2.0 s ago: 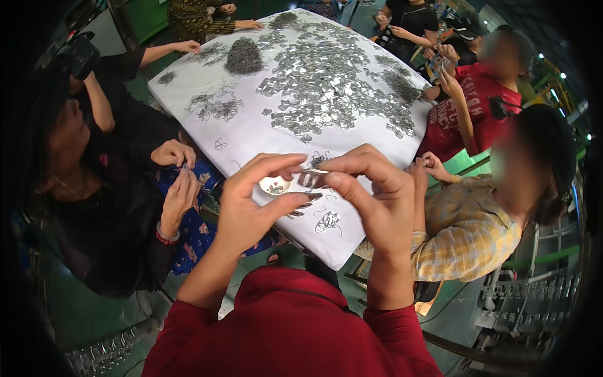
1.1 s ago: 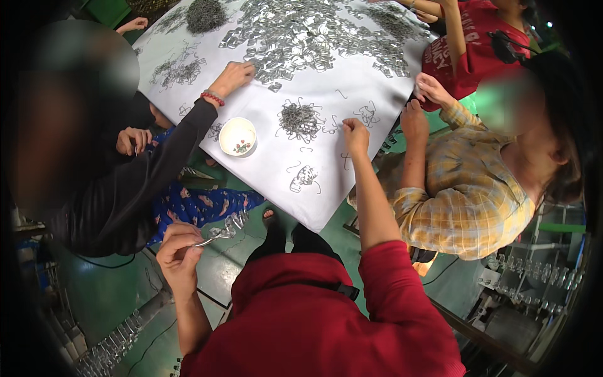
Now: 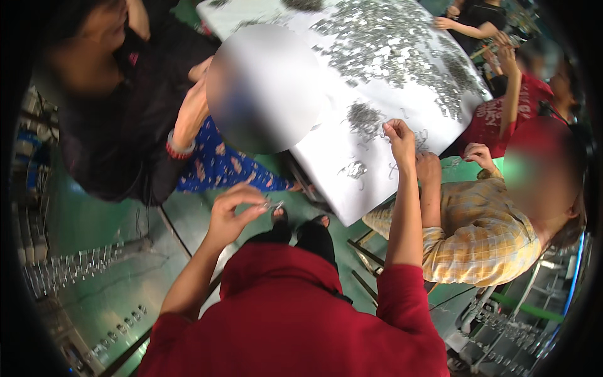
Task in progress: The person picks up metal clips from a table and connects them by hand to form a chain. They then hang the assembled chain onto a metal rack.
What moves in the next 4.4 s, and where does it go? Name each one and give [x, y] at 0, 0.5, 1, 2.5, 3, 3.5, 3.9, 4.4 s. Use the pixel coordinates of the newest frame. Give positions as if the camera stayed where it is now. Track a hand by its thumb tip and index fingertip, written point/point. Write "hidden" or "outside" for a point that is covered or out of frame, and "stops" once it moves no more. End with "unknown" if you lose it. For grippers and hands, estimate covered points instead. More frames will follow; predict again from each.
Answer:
chain of metal clips: [270, 205] [290, 212] [289, 196] [294, 178] [297, 178] [306, 171] [295, 180] [291, 189]
left hand: [265, 209]/[265, 202] [281, 212]/[282, 205] [291, 206]/[294, 191] [292, 189]/[290, 175] [289, 182]/[290, 174] [291, 181]/[292, 173] [285, 184]/[287, 178] [279, 192]/[282, 186]
right hand: [387, 130]/[387, 131] [288, 201]/[290, 197] [289, 194]/[291, 186] [302, 175]/[304, 169] [309, 182]/[308, 172] [395, 143]/[397, 144] [393, 145]/[396, 142] [352, 153]/[351, 150]

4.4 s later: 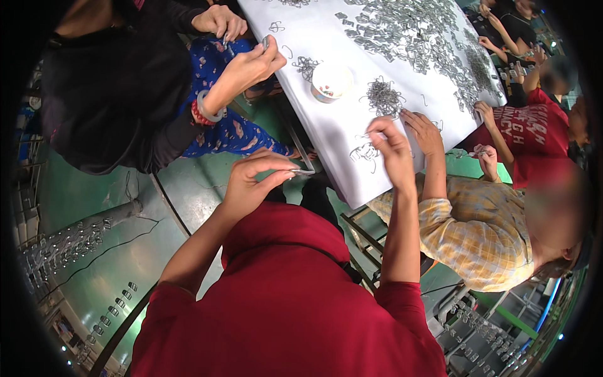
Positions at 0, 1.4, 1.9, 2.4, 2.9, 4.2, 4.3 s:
chain of metal clips: [301, 172] [304, 150] [303, 160] [295, 160] [304, 148] [311, 165] [310, 166]
silver slotted metal clip: hidden [391, 60] [306, 145] [299, 149] [306, 151] hidden hidden
left hand: [287, 173]/[292, 166] [306, 172]/[306, 158] [298, 168]/[299, 156] [293, 169]/[294, 157] [298, 158]/[301, 146] [300, 167]/[305, 157] [299, 168]/[305, 157]
right hand: [370, 135]/[369, 131] [394, 63]/[393, 62] [319, 151]/[315, 139] [314, 157]/[309, 143] [318, 159]/[315, 148] [316, 161]/[319, 154] [315, 166]/[316, 158]

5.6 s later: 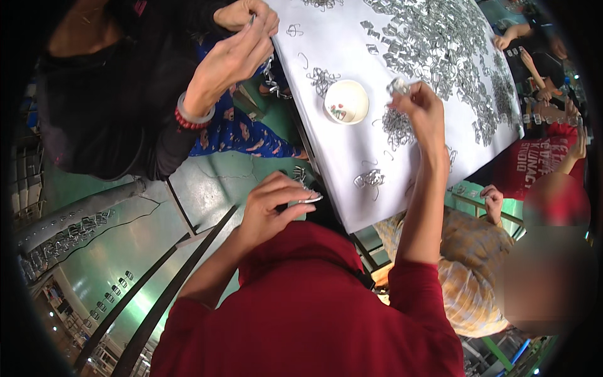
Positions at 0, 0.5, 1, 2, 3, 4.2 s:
chain of metal clips: [305, 191] [305, 211] [300, 211] [325, 197] [312, 206] [318, 187]
silver slotted metal clip: [399, 88] [311, 201] [304, 210] hidden hidden hidden
left hand: [309, 209]/[312, 195] [303, 219]/[305, 206] [303, 215]/[307, 201] [314, 208]/[320, 200] [307, 208]/[307, 201] [317, 202]/[320, 185]
right hand: [394, 94]/[396, 93] [322, 207]/[316, 187] [320, 222]/[316, 211] [398, 143]/[400, 141] [320, 200]/[328, 183] [409, 65]/[411, 67]

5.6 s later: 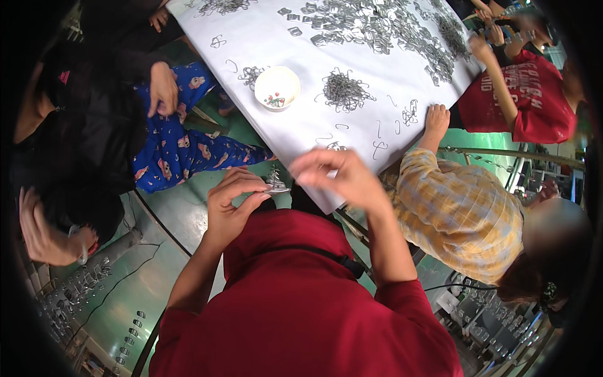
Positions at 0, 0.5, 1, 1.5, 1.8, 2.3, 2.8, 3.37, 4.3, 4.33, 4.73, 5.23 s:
chain of metal clips: [275, 184] [282, 188] [275, 197] [263, 203] [256, 203] [259, 201] [250, 201] [260, 206] [267, 194] [268, 193] [276, 193] [271, 194]
silver slotted metal clip: hidden hidden hidden hidden hidden hidden [317, 42] [255, 192] hidden hidden hidden hidden
thin wire hook: hidden [368, 98] [347, 124] [265, 189] [256, 202] hidden hidden hidden hidden hidden hidden hidden
left hand: [267, 196]/[266, 187] [274, 200]/[272, 193] [265, 202]/[264, 196] [256, 205]/[254, 199] [252, 205]/[250, 199] [264, 213]/[261, 203] [263, 220]/[255, 209] [260, 211]/[255, 202] [259, 208]/[256, 202] [261, 208]/[258, 202] stops
right hand: [308, 166]/[305, 161] [370, 99]/[374, 97] [359, 112]/[357, 111] [265, 182]/[271, 182] [258, 196]/[268, 198] [298, 121]/[301, 116] [324, 46]/[322, 41] [264, 196]/[265, 187] [325, 114]/[332, 103] [328, 107]/[336, 95] [361, 96]/[359, 85] [342, 80]/[340, 79]

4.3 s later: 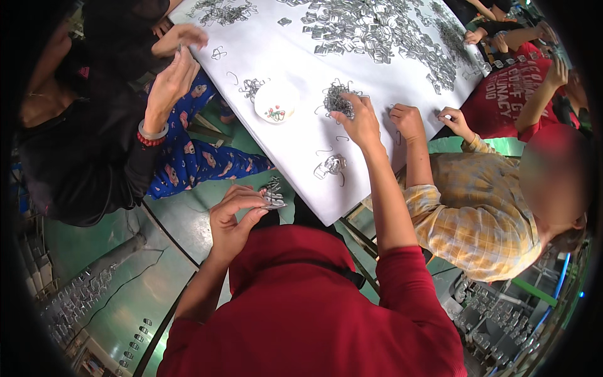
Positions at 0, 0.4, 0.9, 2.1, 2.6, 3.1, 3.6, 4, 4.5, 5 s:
chain of metal clips: [273, 196] [281, 196] [276, 197] [259, 208] [266, 200] [276, 194] [266, 192] [253, 189] [246, 200] [246, 213]
silver slotted metal clip: hidden hidden hidden hidden hidden hidden [325, 54] [328, 72] [239, 185] [247, 210]
left hand: [266, 211]/[263, 204] [273, 210]/[271, 203] [270, 212]/[267, 206] [253, 207]/[251, 200] [258, 199]/[259, 193] [278, 205]/[275, 191] [274, 210]/[268, 195] [250, 201]/[246, 189] [248, 207]/[244, 196] [246, 214]/[243, 203]
right hand: [332, 114]/[339, 103] [364, 103]/[361, 93] [344, 89]/[343, 88] [261, 205]/[262, 198] [265, 199]/[266, 191] [282, 181]/[276, 172] [323, 59]/[331, 52] [324, 76]/[321, 64] [248, 182]/[242, 171] [255, 216]/[248, 204]

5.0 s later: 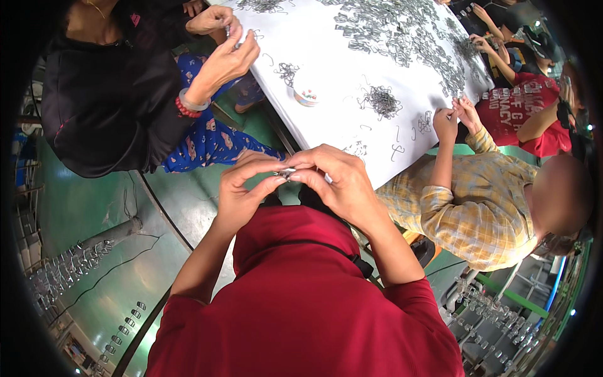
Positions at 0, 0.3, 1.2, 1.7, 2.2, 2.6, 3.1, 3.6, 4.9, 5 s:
chain of metal clips: [285, 173] [296, 174] [301, 175] [295, 176] [296, 161] [303, 165] [290, 171] [282, 176] [291, 187] [290, 188]
silver slotted metal clip: hidden hidden hidden hidden [348, 48] [379, 53] [305, 139] [289, 170] hidden hidden
left hand: [282, 178]/[282, 166] [287, 182]/[286, 174] [290, 178]/[290, 171] [299, 185]/[299, 172] [305, 185]/[300, 173] [309, 182]/[305, 167] [298, 178]/[296, 166] [286, 186]/[283, 171] [281, 196]/[283, 188] [279, 197]/[283, 189]
right hand: [298, 174]/[293, 161] [347, 115]/[345, 111] [305, 171]/[305, 161] [300, 179]/[296, 167] [350, 49]/[355, 49] [376, 55]/[376, 53] [315, 142]/[310, 134] [296, 174]/[296, 166] [349, 142]/[347, 138] [351, 140]/[347, 134]

